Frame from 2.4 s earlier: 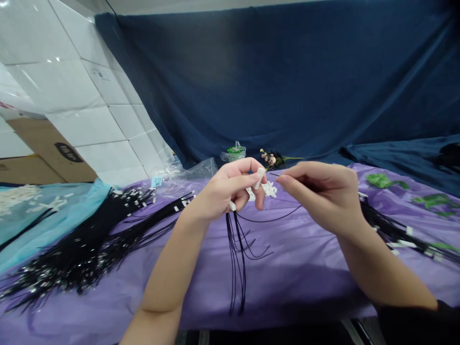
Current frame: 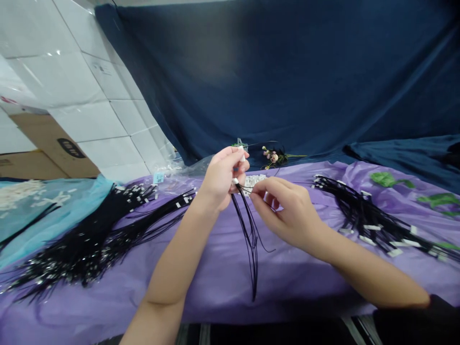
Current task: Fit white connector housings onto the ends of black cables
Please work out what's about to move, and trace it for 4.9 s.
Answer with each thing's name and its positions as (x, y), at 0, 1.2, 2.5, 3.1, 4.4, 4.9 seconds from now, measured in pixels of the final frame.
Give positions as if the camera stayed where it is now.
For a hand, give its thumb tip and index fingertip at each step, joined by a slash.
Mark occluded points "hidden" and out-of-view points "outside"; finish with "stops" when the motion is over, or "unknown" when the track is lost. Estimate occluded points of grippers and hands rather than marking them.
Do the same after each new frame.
bunch of black cables: (249, 228) (261, 236) (252, 227) (252, 229) (256, 228) (259, 229)
white connector housing: (241, 151) (254, 160) (262, 160) (266, 163) (239, 150) (241, 152)
left hand: (246, 149)/(246, 157) (261, 160)/(258, 167) (269, 159)/(265, 168) (274, 160)/(270, 170) (244, 146)/(245, 153) (248, 150)/(247, 156)
right hand: (258, 198)/(255, 202) (259, 188)/(256, 188) (290, 161)/(291, 163) (291, 163)/(295, 169) (253, 202)/(255, 201) (261, 189)/(259, 192)

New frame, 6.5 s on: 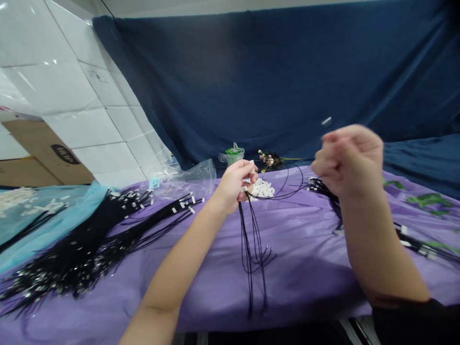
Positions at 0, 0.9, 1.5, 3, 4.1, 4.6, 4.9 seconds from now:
white connector housing: (252, 165) (260, 174) (258, 174) (239, 161) (250, 165) (262, 168) (263, 170)
left hand: (258, 164)/(254, 170) (265, 172)/(262, 180) (261, 170)/(260, 179) (244, 158)/(243, 164) (255, 163)/(254, 170) (269, 165)/(262, 175) (270, 168)/(264, 178)
right hand: (334, 137)/(317, 139) (282, 171)/(279, 177) (276, 171)/(272, 176) (247, 197)/(255, 203) (339, 128)/(335, 130) (277, 170)/(278, 176) (279, 171)/(281, 176)

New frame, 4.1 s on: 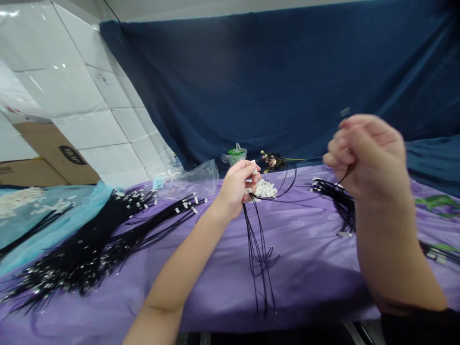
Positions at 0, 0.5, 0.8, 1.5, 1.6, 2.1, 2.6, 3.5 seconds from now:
white connector housing: (254, 165) (265, 168) (267, 170) (260, 166) (248, 159) (236, 157) (241, 159) (259, 175)
left hand: (258, 164)/(257, 170) (273, 166)/(266, 176) (274, 168)/(268, 178) (266, 164)/(261, 174) (254, 158)/(252, 168) (242, 154)/(241, 161) (246, 157)/(244, 163) (264, 171)/(261, 180)
right hand: (344, 128)/(340, 130) (281, 170)/(282, 176) (283, 171)/(284, 177) (284, 172)/(285, 165) (287, 180)/(290, 175) (256, 200)/(257, 206) (301, 143)/(287, 151) (283, 175)/(284, 180)

